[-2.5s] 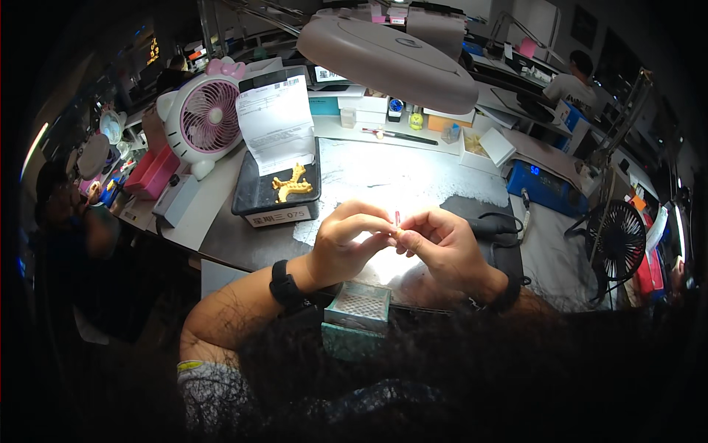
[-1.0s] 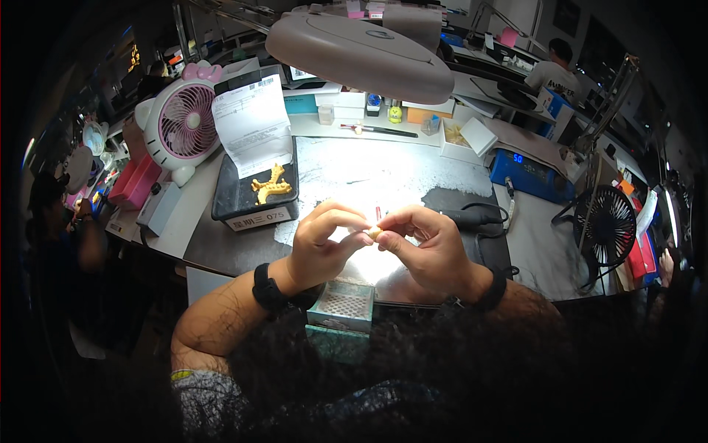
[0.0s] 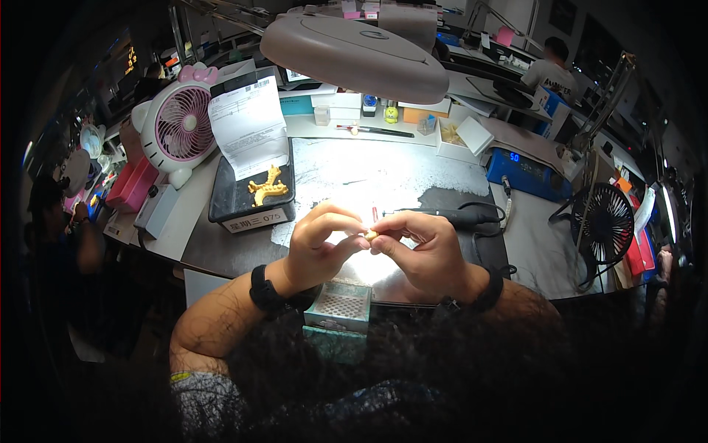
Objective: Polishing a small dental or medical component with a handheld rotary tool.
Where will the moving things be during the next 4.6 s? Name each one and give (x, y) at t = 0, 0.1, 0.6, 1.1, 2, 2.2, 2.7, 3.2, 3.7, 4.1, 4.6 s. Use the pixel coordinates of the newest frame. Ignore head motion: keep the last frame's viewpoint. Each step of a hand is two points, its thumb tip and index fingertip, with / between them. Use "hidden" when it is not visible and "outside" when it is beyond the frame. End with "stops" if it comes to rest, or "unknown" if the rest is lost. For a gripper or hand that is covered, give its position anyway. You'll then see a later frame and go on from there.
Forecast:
black rotary handpiece: (447, 217) (447, 217) (447, 217) (447, 217) (447, 217) (447, 217) (447, 217) (447, 217) (427, 213) (425, 214) (406, 206)
small ivory dental crown: (367, 235) (368, 235) hidden hidden (368, 233) (370, 232) (368, 228) (370, 228) (370, 226) (369, 223) (366, 214)
small yellow tooth die: (372, 235) (372, 236) (371, 235) (372, 235) (372, 233) (373, 232) (377, 239) (381, 244) stops
left hand: (368, 243)/(361, 229) (370, 245)/(364, 231) (371, 247)/(362, 233) (370, 246)/(364, 232) (366, 239)/(367, 229) (367, 239)/(370, 228) (364, 234)/(369, 224) (366, 235)/(373, 222) (366, 233)/(371, 222) (367, 229)/(372, 216) (361, 221)/(365, 209)
right hand: (373, 244)/(371, 232) (373, 244)/(371, 232) (373, 245)/(371, 234) (375, 243)/(371, 232) (377, 242)/(375, 229) (376, 243)/(376, 230) (386, 230)/(385, 226) (383, 251)/(386, 250) (425, 223)/(423, 204) (422, 224)/(421, 207) (399, 218)/(399, 190)

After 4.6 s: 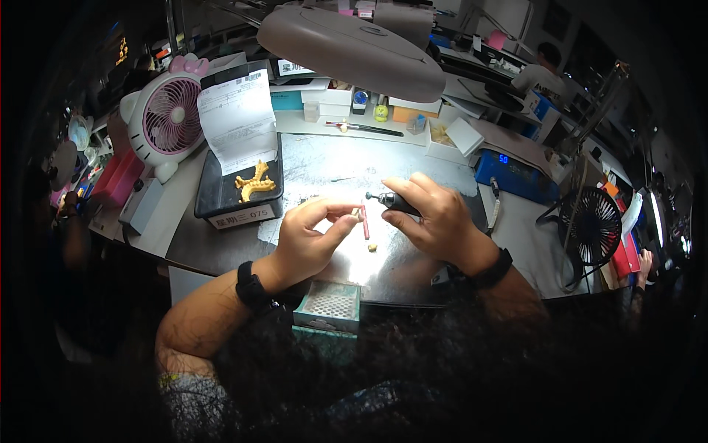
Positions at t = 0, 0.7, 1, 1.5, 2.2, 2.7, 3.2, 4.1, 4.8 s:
black rotary handpiece: (403, 204) (395, 216) (394, 217) (393, 218) (398, 218) (400, 217) (394, 217) stops
left hand: (351, 219)/(355, 207) (358, 230)/(364, 216) stops
right hand: (389, 216)/(390, 188) (377, 233)/(396, 215) stops

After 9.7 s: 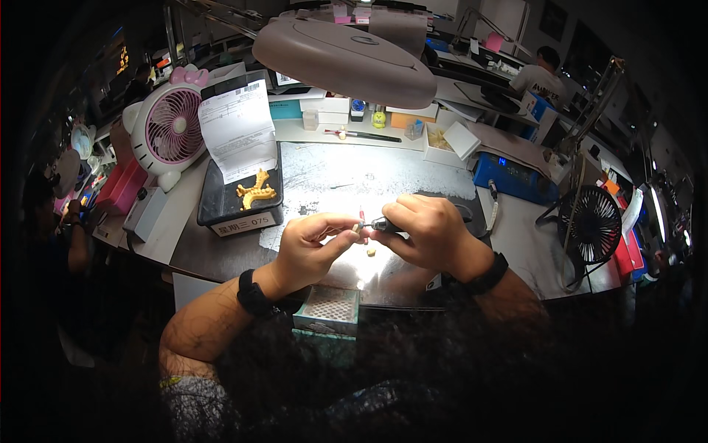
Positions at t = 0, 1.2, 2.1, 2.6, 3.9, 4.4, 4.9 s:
black rotary handpiece: hidden (386, 227) (385, 227) (386, 227) (386, 228) (390, 244) (380, 253)
small ivory dental crown: hidden (358, 228) (358, 229) (358, 229) (359, 229) (351, 209) (351, 207)

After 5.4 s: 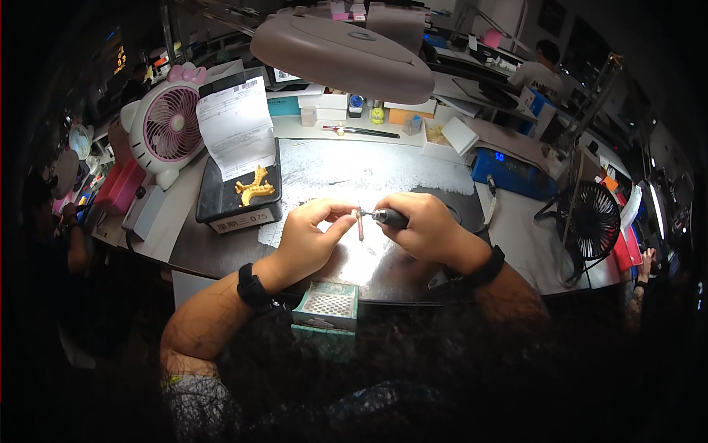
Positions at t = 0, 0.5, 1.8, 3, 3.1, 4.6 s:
black rotary handpiece: (392, 218) (386, 228) (386, 231) (389, 236) (389, 236) hidden
small ivory dental crown: (354, 212) (360, 228) hidden hidden hidden hidden
left hand: (352, 220)/(355, 209) (360, 235)/(359, 225) (358, 238)/(355, 233) (359, 248)/(355, 236) stops
right hand: (382, 226)/(378, 213) (373, 237)/(371, 223) (373, 236)/(370, 225) (368, 247)/(370, 233) (368, 248)/(370, 233) unknown

